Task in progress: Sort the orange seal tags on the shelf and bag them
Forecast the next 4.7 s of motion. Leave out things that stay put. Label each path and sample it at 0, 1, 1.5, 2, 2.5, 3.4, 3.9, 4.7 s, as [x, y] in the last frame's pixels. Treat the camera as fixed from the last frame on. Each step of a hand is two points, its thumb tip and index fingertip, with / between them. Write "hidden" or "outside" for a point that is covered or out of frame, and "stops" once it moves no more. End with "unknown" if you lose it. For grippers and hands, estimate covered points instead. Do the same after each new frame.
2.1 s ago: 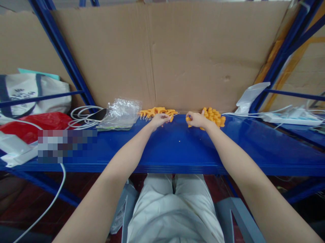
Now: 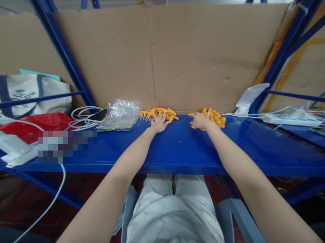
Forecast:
orange T-handled corkscrew piece: [192, 115] [192, 115] [189, 115] [187, 114] [182, 103] [175, 115] [175, 119] [174, 117]
left hand: [168, 121]/[166, 114] [171, 122]/[171, 117] [171, 122]/[169, 124] [172, 125]/[172, 126] [173, 127]/[173, 123] [171, 118]/[173, 118] [174, 121]/[175, 121] [173, 118]/[174, 120]
right hand: [190, 122]/[189, 118] [197, 109]/[195, 107] [189, 116]/[189, 114] [189, 115]/[191, 117] [189, 106]/[187, 104] [178, 116]/[174, 114] [179, 121]/[178, 122] [178, 118]/[176, 116]

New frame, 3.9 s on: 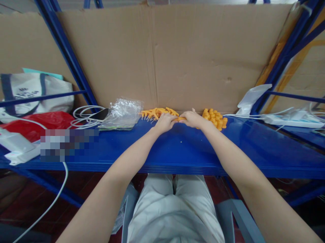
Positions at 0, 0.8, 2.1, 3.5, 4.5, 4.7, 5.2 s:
orange T-handled corkscrew piece: [177, 119] [176, 117] [174, 122] [169, 120] [166, 119] [167, 117] hidden
orange flared plastic sleeve: [182, 120] [180, 117] [179, 121] [179, 116] [190, 110] [188, 118] [192, 121]
left hand: [175, 121]/[176, 121] [174, 118]/[175, 120] [176, 123]/[172, 127] [175, 113]/[176, 121] [171, 119]/[172, 120] [169, 116]/[171, 115] [166, 118]/[169, 115]
right hand: [180, 121]/[179, 122] [179, 118]/[177, 116] [180, 122]/[176, 121] [180, 113]/[177, 114] [189, 112]/[187, 107] [188, 117]/[186, 114] [194, 119]/[192, 117]

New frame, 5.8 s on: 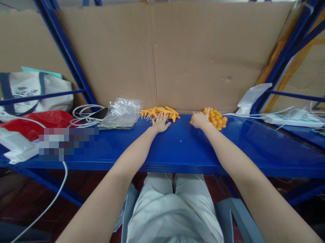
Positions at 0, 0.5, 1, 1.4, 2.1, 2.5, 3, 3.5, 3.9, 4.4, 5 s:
left hand: [170, 122]/[167, 114] [170, 122]/[167, 113] [170, 119]/[166, 110] [162, 121]/[166, 113] [165, 116]/[168, 114] [170, 113]/[168, 116] [173, 123]/[170, 125] stops
right hand: [194, 119]/[193, 115] [194, 120]/[193, 116] [203, 105]/[201, 104] [208, 107]/[205, 106] unknown

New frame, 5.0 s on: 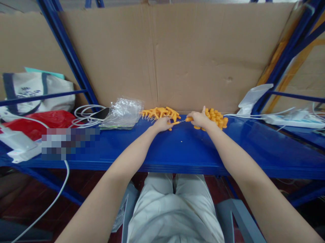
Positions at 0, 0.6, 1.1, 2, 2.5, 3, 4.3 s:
orange flared plastic sleeve: [189, 119] [185, 120] [183, 120] stops
left hand: [172, 124]/[170, 125] [173, 124]/[171, 123] [171, 122]/[170, 118] stops
right hand: [193, 119]/[186, 119] [188, 121]/[181, 120] [183, 121]/[177, 118] [184, 118]/[182, 114] [183, 113]/[183, 119] [182, 117]/[183, 119] [181, 117]/[185, 121]

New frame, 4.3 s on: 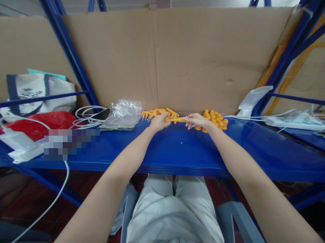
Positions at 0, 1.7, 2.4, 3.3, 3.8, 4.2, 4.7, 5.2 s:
left hand: [169, 122]/[169, 118] [174, 122]/[172, 117] [175, 120]/[173, 116] [176, 120]/[173, 117] [174, 120]/[173, 117] [175, 120]/[173, 117] [176, 121]/[174, 118] [173, 120]/[171, 116]
right hand: [181, 118]/[185, 123] [186, 112]/[185, 120] unknown

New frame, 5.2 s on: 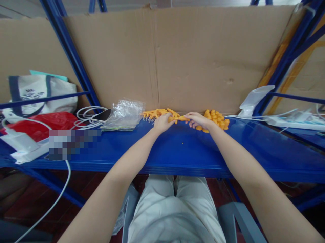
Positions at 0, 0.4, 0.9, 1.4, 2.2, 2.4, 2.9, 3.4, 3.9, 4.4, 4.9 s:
orange T-handled corkscrew piece: [173, 119] [181, 106] [185, 112] [187, 117] stops
orange flared plastic sleeve: [184, 118] [191, 107] [191, 115] [190, 121] stops
orange T-handled corkscrew piece: hidden hidden hidden hidden hidden hidden [174, 118] [171, 119] [172, 119] [183, 123] [181, 126]
left hand: [174, 121]/[172, 116] [172, 119]/[173, 110] [179, 129]/[179, 126] [178, 128]/[178, 124] [177, 125]/[177, 124] [176, 125]/[174, 125] [171, 122]/[172, 122] [167, 125]/[167, 120] [167, 120]/[169, 120] [178, 124]/[182, 124] [175, 125]/[184, 124]
right hand: [183, 116]/[184, 119] [187, 109]/[188, 106] [189, 117]/[188, 113] [192, 120]/[187, 119] [188, 124]/[186, 123] [188, 124]/[186, 124] [188, 124]/[185, 123] [188, 124]/[185, 123] [188, 124]/[185, 122] [190, 122]/[187, 120] [199, 117]/[199, 118]

